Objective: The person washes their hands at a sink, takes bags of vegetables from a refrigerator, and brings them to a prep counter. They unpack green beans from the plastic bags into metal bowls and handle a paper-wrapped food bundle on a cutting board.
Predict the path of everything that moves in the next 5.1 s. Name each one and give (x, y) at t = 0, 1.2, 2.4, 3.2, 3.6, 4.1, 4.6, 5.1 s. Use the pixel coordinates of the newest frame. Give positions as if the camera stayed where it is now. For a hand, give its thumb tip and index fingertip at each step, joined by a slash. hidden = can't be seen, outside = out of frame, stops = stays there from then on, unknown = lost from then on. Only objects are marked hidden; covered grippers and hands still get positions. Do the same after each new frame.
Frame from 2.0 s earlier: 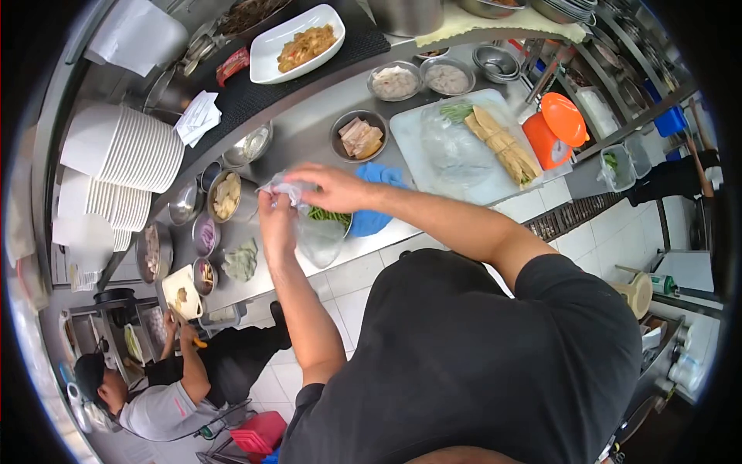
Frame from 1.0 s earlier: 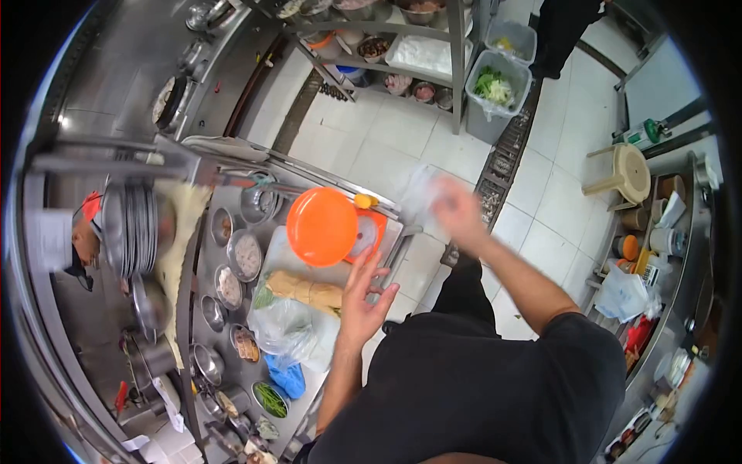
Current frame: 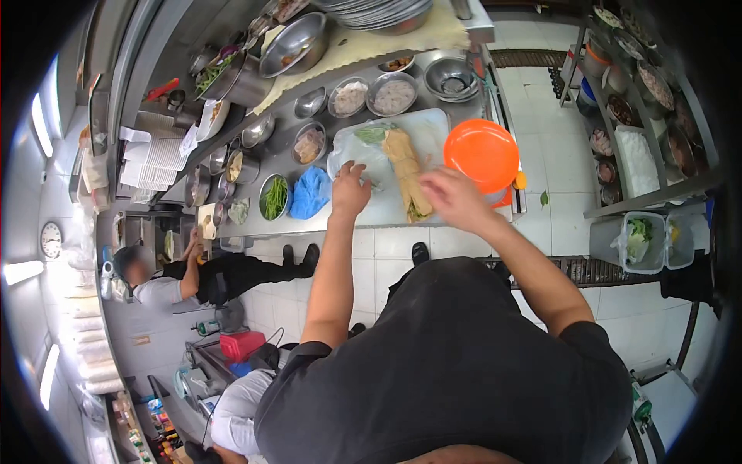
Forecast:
small plastic bag of green beans: (372, 135) (322, 146) (333, 157) (336, 165) (334, 162) (339, 159) (356, 171) (335, 187)
left hand: (365, 180)/(362, 166) (305, 172)/(297, 146) (327, 177)/(309, 160) (333, 183)/(320, 168) (332, 179)/(310, 157) (337, 175)/(318, 154) (352, 193)/(333, 163) (324, 182)/(329, 171)
right hand: (427, 191)/(424, 181) (296, 150)/(305, 131) (316, 161)/(318, 156) (325, 170)/(329, 161) (321, 172)/(324, 167) (328, 163)/(332, 161) (348, 175)/(354, 173) (325, 178)/(328, 174)

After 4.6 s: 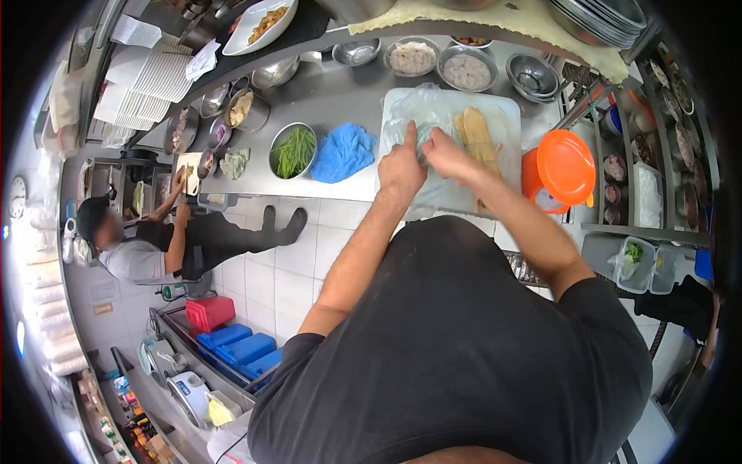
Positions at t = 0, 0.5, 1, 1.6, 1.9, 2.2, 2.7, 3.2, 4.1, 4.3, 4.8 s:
small plastic bag of green beans: (422, 142) (412, 157) (405, 147) (415, 159) (413, 158) (416, 167) (427, 184) (461, 209) (455, 171) (453, 180) (444, 153)
left hand: (427, 167)/(409, 127) (420, 150)/(415, 136) (417, 153)/(392, 136) (407, 152)/(419, 156) (410, 157)/(419, 151) (432, 184)/(406, 133) (438, 195)/(441, 162) (461, 226)/(472, 197) (464, 176)/(463, 147) (463, 175)/(464, 149) (439, 153)/(432, 134)
right hand: (424, 146)/(426, 144) (421, 145)/(422, 140) (417, 149)/(423, 149) (427, 159)/(437, 166) (426, 157)/(431, 163) (411, 157)/(419, 161) (433, 170)/(429, 177) (470, 184)/(476, 203) (469, 173)/(470, 179) (469, 169)/(470, 179) (451, 173)/(452, 173)

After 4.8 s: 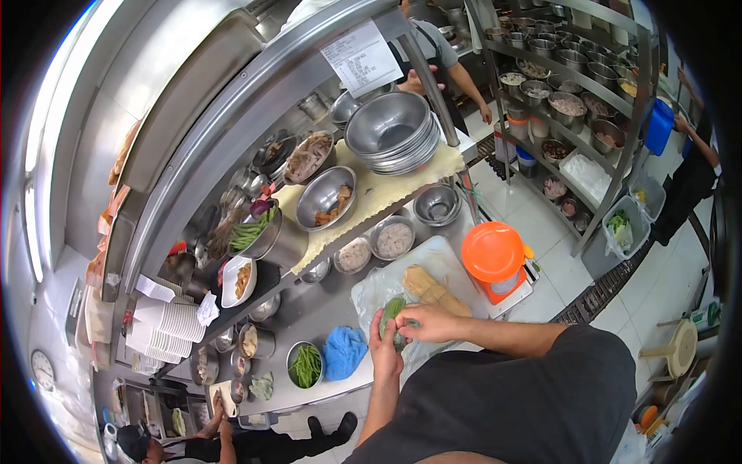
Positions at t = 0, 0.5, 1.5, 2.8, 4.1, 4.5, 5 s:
small plastic bag of green beans: (393, 319) (393, 314) (376, 350) (308, 443) (279, 377) (267, 382) (272, 368)
single green bean piece: hidden hidden hidden outside (314, 427) (297, 425) hidden
left hand: (390, 321)/(382, 310) (385, 320)/(378, 305) (377, 362)/(370, 337) (314, 454)/(311, 426) (281, 380)/(281, 366) (268, 384)/(270, 371) (261, 363)/(270, 357)
right hand: (401, 330)/(404, 328) (403, 309)/(410, 320) (383, 324)/(395, 329) (291, 417)/(301, 418) (278, 415)/(277, 413) (262, 414)/(262, 411) (265, 375)/(277, 357)

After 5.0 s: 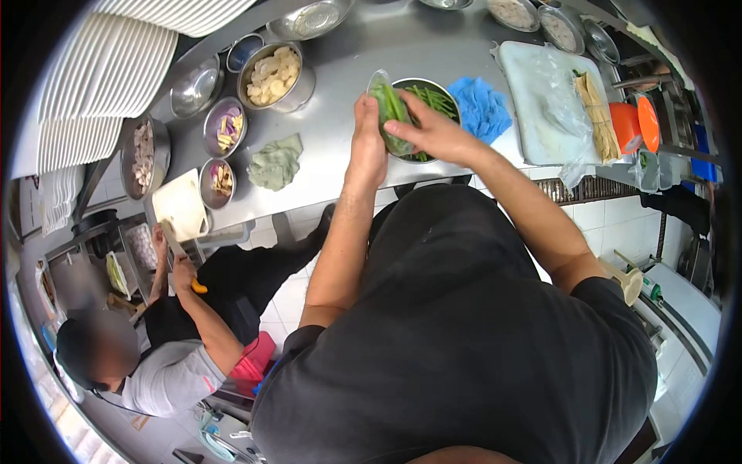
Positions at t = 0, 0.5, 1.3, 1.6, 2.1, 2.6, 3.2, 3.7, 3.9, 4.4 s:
small plastic bag of green beans: (392, 114) (413, 98) (415, 97) (413, 101) (406, 97) (424, 100) (423, 93) (429, 86) (425, 91) (418, 99)
left hand: (369, 100)/(380, 93) (414, 103)/(398, 92) (385, 91)/(377, 95) (379, 91)/(374, 92) (384, 114)/(398, 91) (410, 89)/(409, 93) (401, 85)/(395, 99) (430, 75)/(425, 78) (419, 93)/(412, 86) (410, 94)/(414, 88)
right hand: (388, 127)/(396, 95) (409, 118)/(419, 90) (419, 102)/(416, 91) (427, 111)/(415, 92) (435, 131)/(418, 100) (444, 105)/(445, 101) (444, 89)/(443, 79) (439, 93)/(435, 79) (448, 90)/(448, 82) (435, 94)/(442, 94)

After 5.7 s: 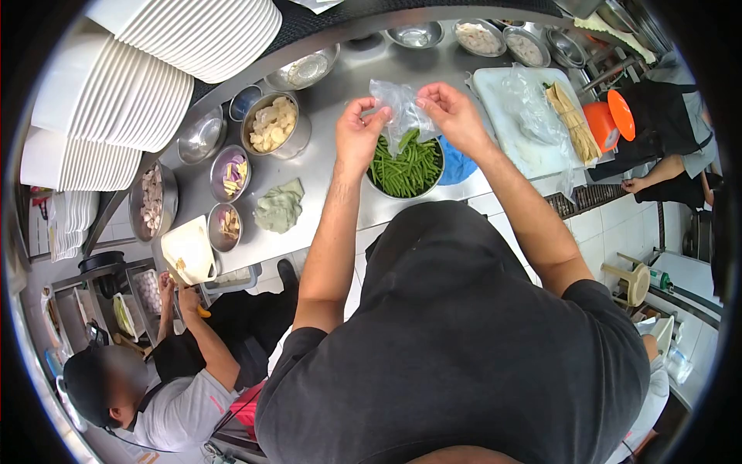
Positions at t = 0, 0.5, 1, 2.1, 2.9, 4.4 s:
small plastic bag of green beans: (401, 114) (408, 114) (392, 119) (355, 105) (423, 91) (611, 220)
left hand: (388, 110)/(379, 99) (400, 138)/(401, 132) (395, 138)/(396, 134) (339, 121)/(345, 112) (422, 96)/(429, 97) (553, 126)/(521, 93)
right hand: (419, 102)/(419, 93) (431, 99)/(427, 98) (425, 134)/(425, 118) (416, 116)/(403, 105) (423, 113)/(423, 81) (609, 216)/(607, 213)

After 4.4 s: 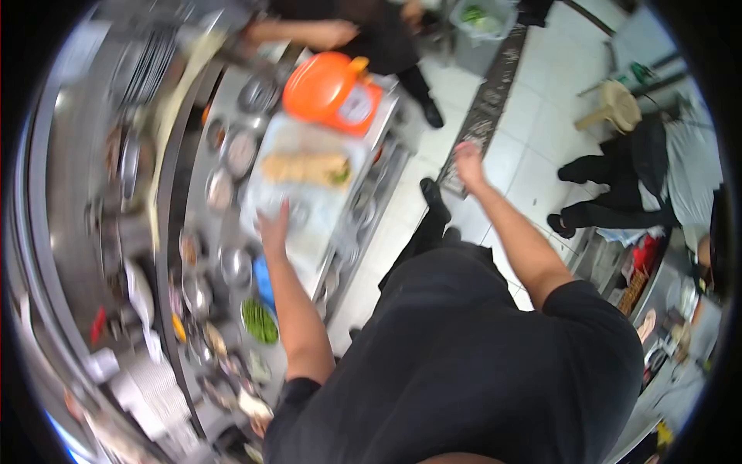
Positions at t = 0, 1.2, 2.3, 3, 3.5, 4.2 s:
large clear plastic bag: (297, 216) (348, 138) outside hidden hidden hidden
small plastic bag of green beans: (297, 213) (347, 150) (419, 120) (306, 221) (255, 273) (227, 263)
left hand: (288, 203)/(256, 210) (377, 130)/(344, 137) (428, 97)/(424, 110) (308, 236)/(284, 216) (270, 282)/(237, 288) (238, 270)/(212, 278)
right hand: (460, 149)/(457, 148) (425, 51)/(404, 51) (473, 1)/outside (286, 213)/(250, 199) (254, 277)/(249, 272) (230, 278)/(231, 271)

